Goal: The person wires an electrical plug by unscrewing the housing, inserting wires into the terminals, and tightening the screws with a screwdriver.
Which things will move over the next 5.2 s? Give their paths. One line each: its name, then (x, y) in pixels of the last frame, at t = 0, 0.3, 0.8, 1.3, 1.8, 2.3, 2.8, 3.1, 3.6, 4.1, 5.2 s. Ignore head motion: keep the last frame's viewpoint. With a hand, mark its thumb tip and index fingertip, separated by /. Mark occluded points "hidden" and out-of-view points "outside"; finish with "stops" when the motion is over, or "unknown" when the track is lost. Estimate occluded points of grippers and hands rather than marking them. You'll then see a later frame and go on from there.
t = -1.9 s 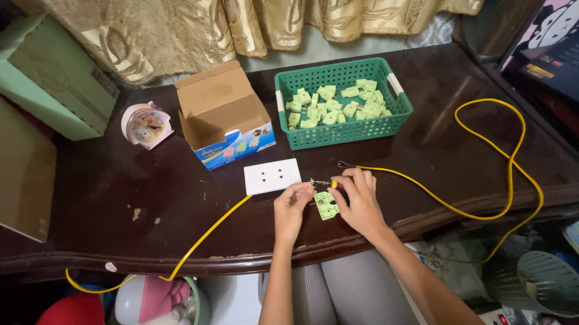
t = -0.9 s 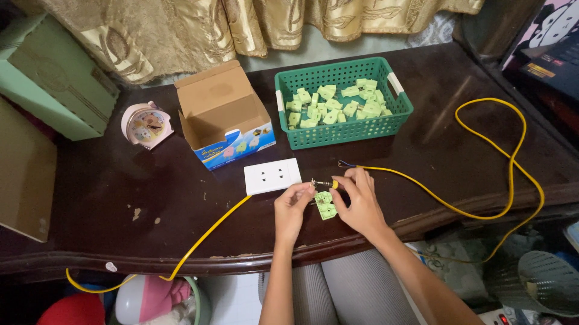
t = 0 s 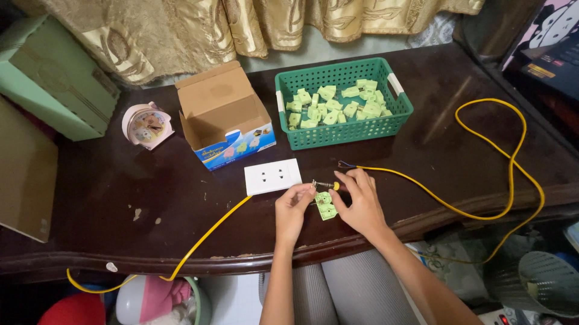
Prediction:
red and yellow screwdriver: (336, 186) (335, 185) (336, 187) (336, 185) (336, 186) (351, 169) (369, 155) stops
left hand: (315, 191)/(314, 185) (314, 192)/(313, 185) (315, 191)/(314, 185) (315, 191)/(314, 185) (313, 190)/(312, 183) (313, 189)/(312, 183) (307, 186)/(307, 186) (311, 187)/(308, 182) (309, 191)/(303, 178) (309, 192)/(305, 179) (317, 208)/(313, 205)
right hand: (331, 191)/(335, 175) (332, 190)/(334, 181) (332, 191)/(336, 185) (331, 191)/(335, 183) (332, 191)/(335, 182) (346, 174)/(349, 165) (364, 159)/(365, 153) (362, 167)/(368, 165) (352, 179)/(352, 176) (342, 185)/(344, 183) (364, 173)/(367, 172)

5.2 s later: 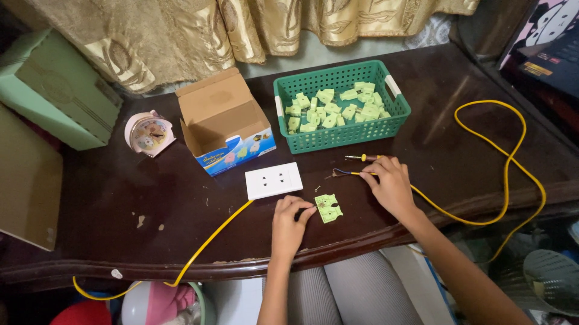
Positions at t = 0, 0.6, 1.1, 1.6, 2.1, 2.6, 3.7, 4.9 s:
red and yellow screwdriver: (366, 158) (366, 155) (335, 193) stops
metal plug pin with screw: (316, 207) (310, 189) (307, 186) (309, 187) (309, 187) (310, 186) (311, 189) (313, 190)
left hand: (316, 211)/(312, 208) (307, 196)/(306, 195) (304, 194)/(301, 185) (310, 195)/(307, 188) (307, 195)/(304, 187) (308, 195)/(306, 187) (313, 199)/(310, 190) (316, 200)/(314, 192)
right hand: (361, 175)/(365, 174) (370, 161)/(371, 156) (330, 198)/(331, 189) (329, 199)/(329, 190) (330, 196)/(332, 188) stops

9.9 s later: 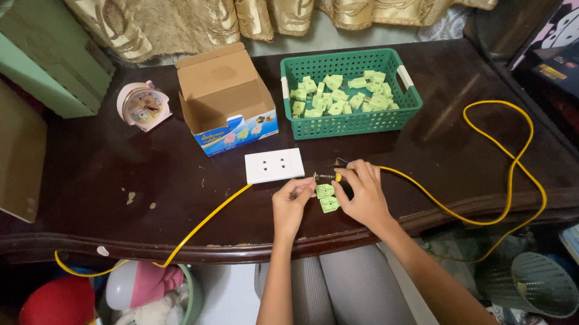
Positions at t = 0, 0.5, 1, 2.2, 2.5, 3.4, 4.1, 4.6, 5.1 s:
red and yellow screwdriver: (338, 177) (339, 176) (339, 178) (339, 177) (339, 176) (338, 177) (359, 146) (366, 146) (366, 146)
left hand: (315, 187)/(314, 178) (315, 187)/(314, 177) (316, 186)/(314, 176) (314, 187)/(313, 177) (314, 186)/(313, 177) (313, 187)/(312, 177) (308, 182)/(306, 174) (305, 181)/(306, 176) (301, 182)/(295, 168)
right hand: (335, 182)/(337, 173) (334, 180)/(339, 172) (337, 182)/(339, 175) (332, 182)/(336, 173) (334, 181)/(338, 173) (335, 181)/(336, 172) (354, 150)/(358, 145) (366, 167)/(374, 162) (360, 177)/(359, 175)

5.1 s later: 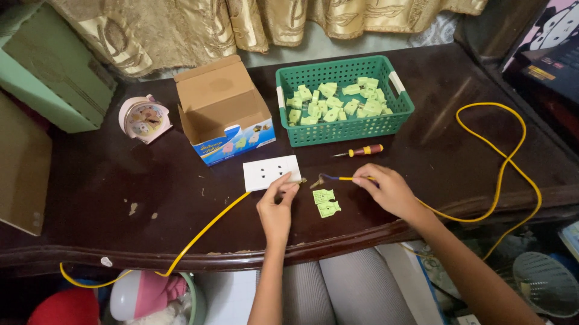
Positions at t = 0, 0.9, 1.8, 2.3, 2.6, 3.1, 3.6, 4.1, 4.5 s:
metal plug pin with screw: (316, 184) (310, 200) (311, 200) (312, 202) (312, 200) (313, 200) (314, 201) stops
metal plug pin with screw: (301, 181) (310, 190) (314, 191) (314, 193) (316, 192) (315, 194) (317, 193) (315, 186) (313, 182)
left hand: (298, 188)/(291, 174) (305, 192)/(299, 177) (301, 197)/(310, 195) (304, 199)/(312, 199) (307, 196)/(313, 194) (306, 204)/(309, 209) (318, 203)/(318, 194) (316, 205)/(317, 200) (317, 205)/(317, 193)
right hand: (356, 181)/(355, 178) (350, 191)/(348, 188) (350, 191)/(349, 187) (349, 192)/(349, 188) (350, 193)/(350, 189) (349, 194)/(348, 191) (349, 195)/(349, 192) stops

